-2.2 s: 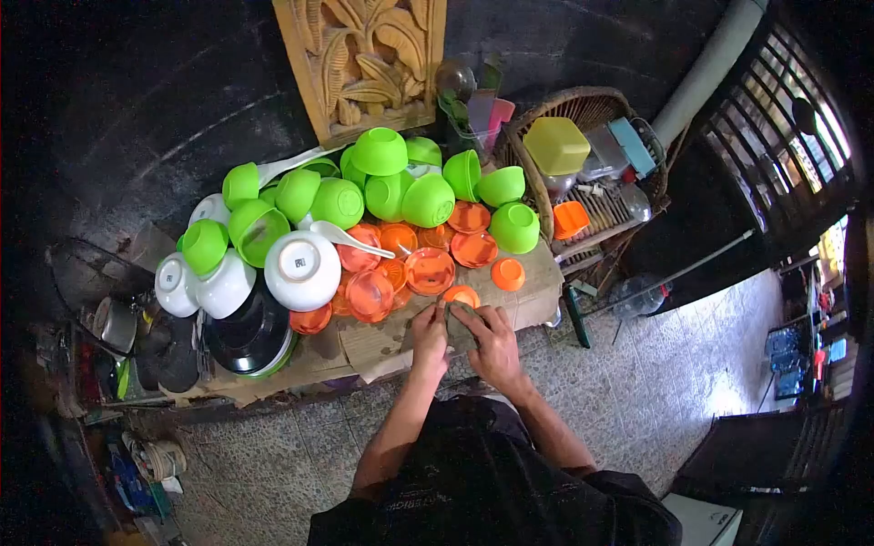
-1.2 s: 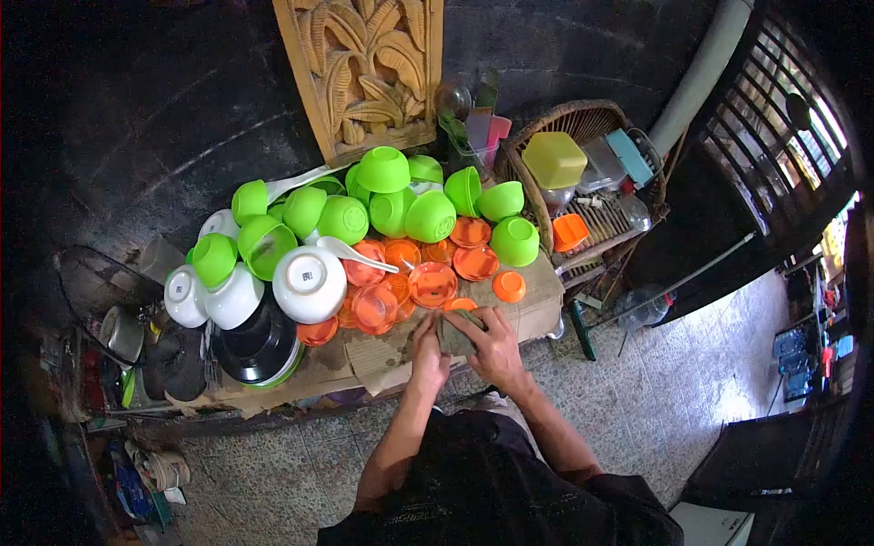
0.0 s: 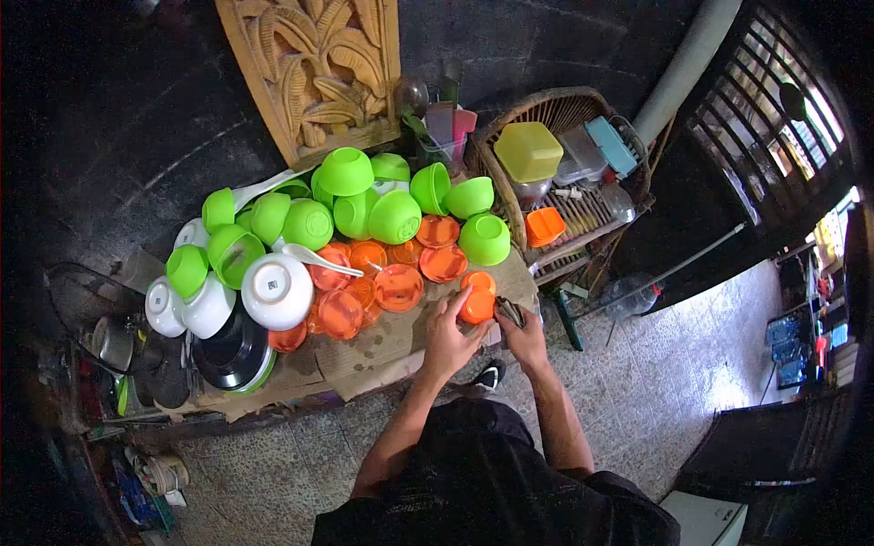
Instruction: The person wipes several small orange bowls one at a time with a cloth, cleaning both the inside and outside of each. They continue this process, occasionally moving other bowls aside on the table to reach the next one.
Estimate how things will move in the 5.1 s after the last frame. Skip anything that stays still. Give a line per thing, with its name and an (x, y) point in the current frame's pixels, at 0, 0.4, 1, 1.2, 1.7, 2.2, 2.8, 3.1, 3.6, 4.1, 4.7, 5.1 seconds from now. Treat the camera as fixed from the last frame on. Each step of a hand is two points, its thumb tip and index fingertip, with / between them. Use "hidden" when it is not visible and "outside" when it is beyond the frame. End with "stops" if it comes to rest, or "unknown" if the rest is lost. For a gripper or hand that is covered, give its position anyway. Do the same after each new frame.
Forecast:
grey-green wiping cloth: (509, 313) (517, 295) (522, 289) (524, 290) (514, 295) (472, 322) (490, 319) (515, 305) (520, 293) (508, 288) (521, 292) (530, 276)
small orange bowl: (475, 304) (485, 286) (479, 284) (480, 282) (478, 283) (478, 283) (478, 283) (478, 283) (478, 283) (478, 283) (487, 286) (504, 276)
left hand: (486, 320)/(470, 284) (497, 299)/(475, 269) (492, 291)/(471, 266) (493, 290)/(468, 266) (396, 291)/(384, 280) (361, 321)/(329, 299) (358, 334)/(339, 310) (372, 334)/(344, 308) (415, 315)/(407, 304) (480, 302)/(455, 276) (483, 285)/(468, 270) (500, 275)/(494, 266)
right hand: (495, 316)/(494, 313) (506, 297)/(513, 290) (516, 294)/(520, 281) (515, 296)/(519, 284) (504, 305)/(506, 288) (464, 331)/(462, 312) (483, 322)/(485, 304) (511, 301)/(513, 289) (518, 289)/(514, 280) (507, 285)/(507, 268) (519, 286)/(514, 277) (522, 275)/(523, 262)

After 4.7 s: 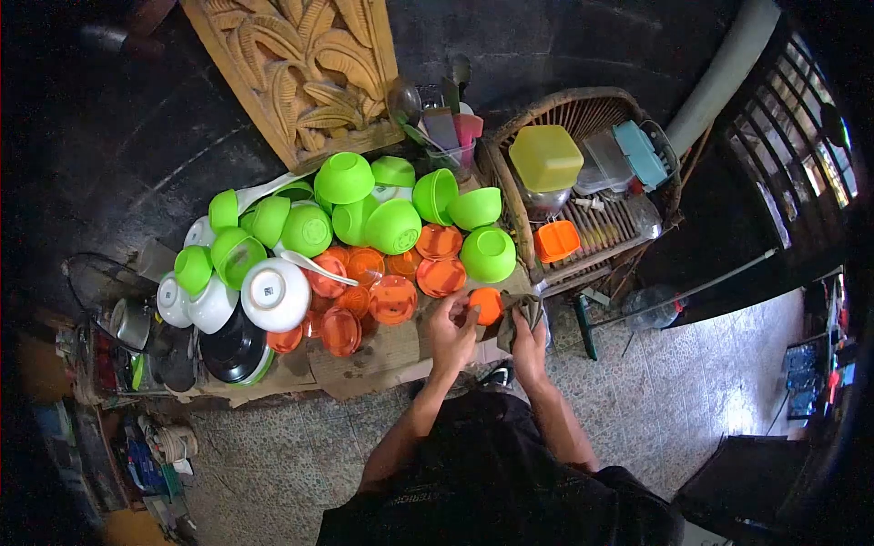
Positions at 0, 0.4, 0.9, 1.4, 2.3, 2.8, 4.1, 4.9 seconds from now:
grey-green wiping cloth: (519, 317) (532, 299) (547, 308) (478, 330) (481, 331) (466, 333) (434, 342) (438, 349)
small orange bowl: (485, 306) (504, 296) stops
shallow translucent orange dish: (392, 299) (392, 299) (392, 299) (396, 296) (340, 286) (327, 298) (326, 307) (326, 307)
shallow translucent orange dish: (340, 330) (340, 330) (340, 330) (340, 330) hidden hidden (318, 352) (299, 354)
left hand: (477, 307)/(463, 289) (497, 298)/(492, 286) (409, 303)/(396, 288) (412, 324)/(404, 295) (344, 299)/(332, 278) (342, 317)/(323, 295) (331, 370)/(305, 343) (336, 332)/(325, 318)
right hand: (516, 311)/(514, 298) (522, 297)/(526, 282) (542, 301)/(543, 288) (468, 330)/(469, 317) (474, 331)/(472, 325) (459, 332)/(456, 329) (426, 340)/(426, 343) (432, 345)/(429, 345)

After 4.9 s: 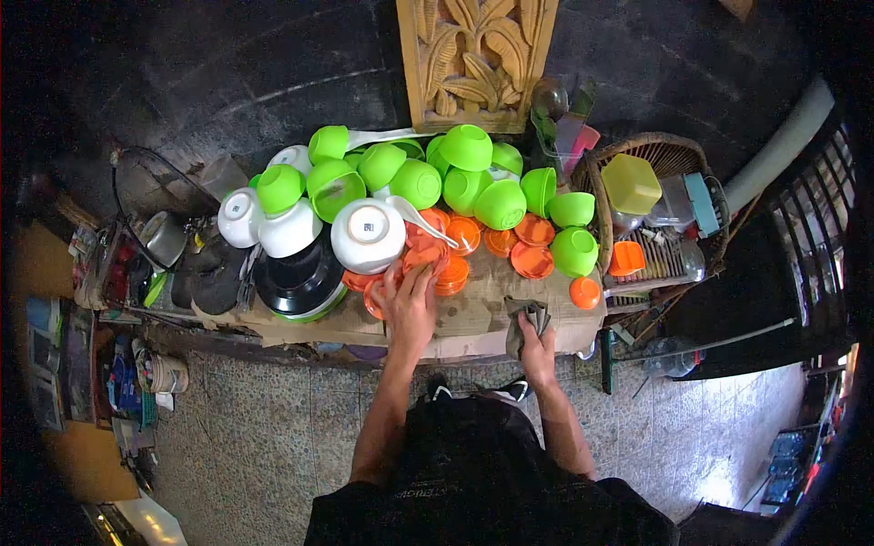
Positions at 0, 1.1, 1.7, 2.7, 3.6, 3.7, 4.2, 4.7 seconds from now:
grey-green wiping cloth: (526, 321) (546, 309) (507, 297) (498, 299) (505, 299) (495, 294) (491, 333) (487, 303)
shallow translucent orange dish: (426, 258) (508, 306) (494, 303) (489, 300) (489, 300) (483, 306) (498, 298) (495, 290)
left hand: (434, 283)/(428, 266) (499, 309)/(494, 288) (480, 281)/(503, 277) (470, 275)/(498, 272) stops
right hand: (523, 315)/(517, 316) (523, 300)/(519, 295) (516, 314)/(521, 284) (506, 315)/(509, 283) (513, 318)/(513, 284) (499, 314)/(509, 281) (500, 344)/(487, 318) (489, 318)/(497, 289)

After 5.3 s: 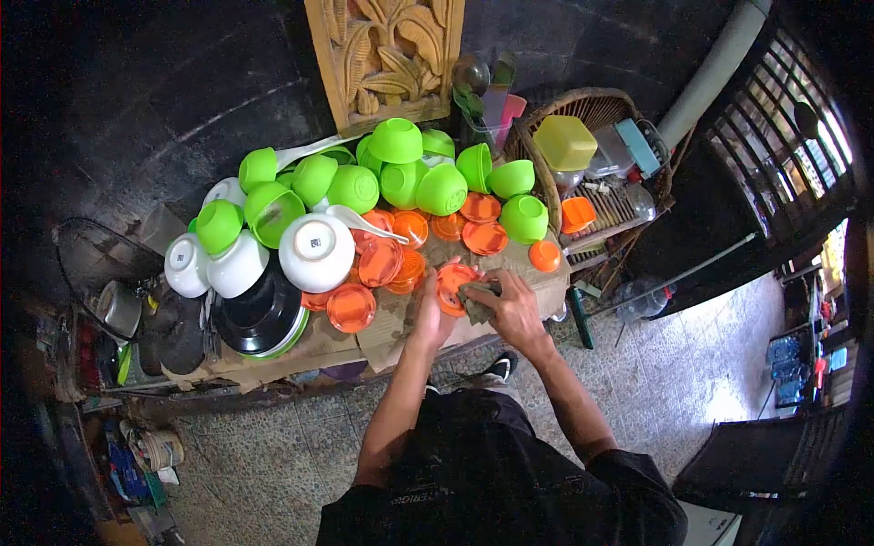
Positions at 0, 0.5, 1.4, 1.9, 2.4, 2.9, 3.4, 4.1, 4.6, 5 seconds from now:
grey-green wiping cloth: (478, 300) (449, 288) (467, 292) (457, 321) (460, 300) (472, 313) (473, 313) (463, 301) (486, 294) (459, 302)
left hand: (432, 267)/(460, 257) (433, 269)/(456, 257) (431, 270)/(461, 261) (430, 269)/(454, 256) (429, 269)/(462, 260) (433, 268)/(459, 258) (425, 268)/(455, 267) (448, 281)/(463, 272) (449, 279)/(461, 271) (441, 277)/(455, 269)
right hand: (486, 309)/(467, 289) (452, 302)/(455, 271) (476, 299)/(467, 274) (469, 336)/(463, 306) (472, 303)/(450, 283) (482, 330)/(475, 297) (479, 322)/(464, 300) (476, 316)/(468, 284) (499, 305)/(488, 273) (467, 320)/(460, 285)

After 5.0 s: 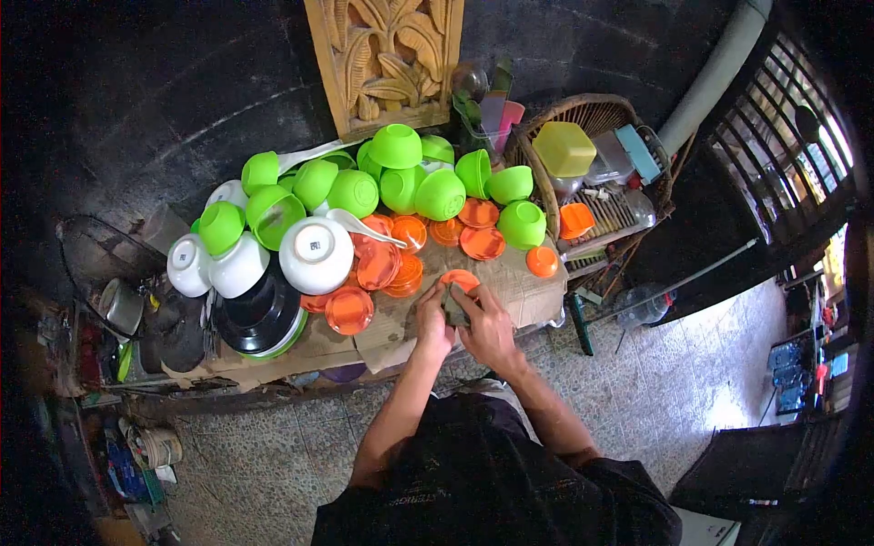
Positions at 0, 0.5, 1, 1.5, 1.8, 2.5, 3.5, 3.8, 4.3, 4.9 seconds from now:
grey-green wiping cloth: (455, 306) (487, 290) (444, 317) (474, 311) (488, 279) (465, 308) (484, 280) (461, 277) (454, 317) (478, 275)
left hand: (438, 281)/(452, 273) (444, 281)/(459, 273) (420, 280)/(448, 274) (429, 278)/(440, 269) (439, 280)/(450, 268) (432, 276)/(447, 271) (436, 277)/(450, 269) (437, 283)/(449, 270) (424, 272)/(445, 264) (435, 278)/(446, 266)
right hand: (463, 324)/(456, 289) (490, 305)/(490, 273) (451, 331)/(443, 299) (485, 327)/(474, 289) (490, 297)/(490, 261) (481, 323)/(468, 289) (489, 298)/(490, 263) (468, 290)/(470, 259) (465, 326)/(453, 298) (482, 290)/(483, 258)

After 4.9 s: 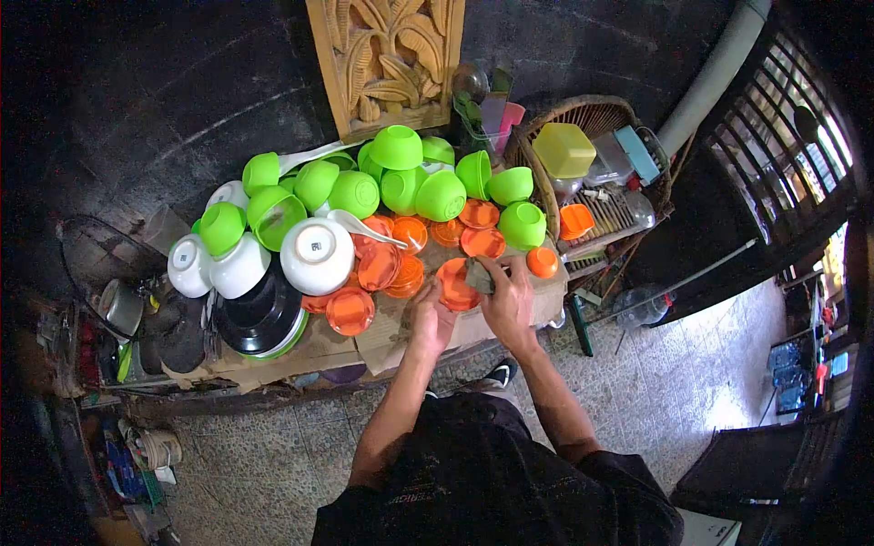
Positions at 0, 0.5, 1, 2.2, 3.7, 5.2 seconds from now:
grey-green wiping cloth: (479, 276) (473, 301) (476, 296) (444, 297) (500, 291) (508, 293)
left hand: (436, 278)/(447, 267) (432, 280)/(444, 272) (427, 280)/(444, 269) (434, 281)/(448, 266) (437, 279)/(452, 270) (366, 311)/(337, 297)
right hand: (483, 291)/(484, 258) (480, 317)/(471, 285) (461, 311)/(466, 288) (456, 311)/(448, 279) (496, 302)/(500, 276) (499, 294)/(508, 280)

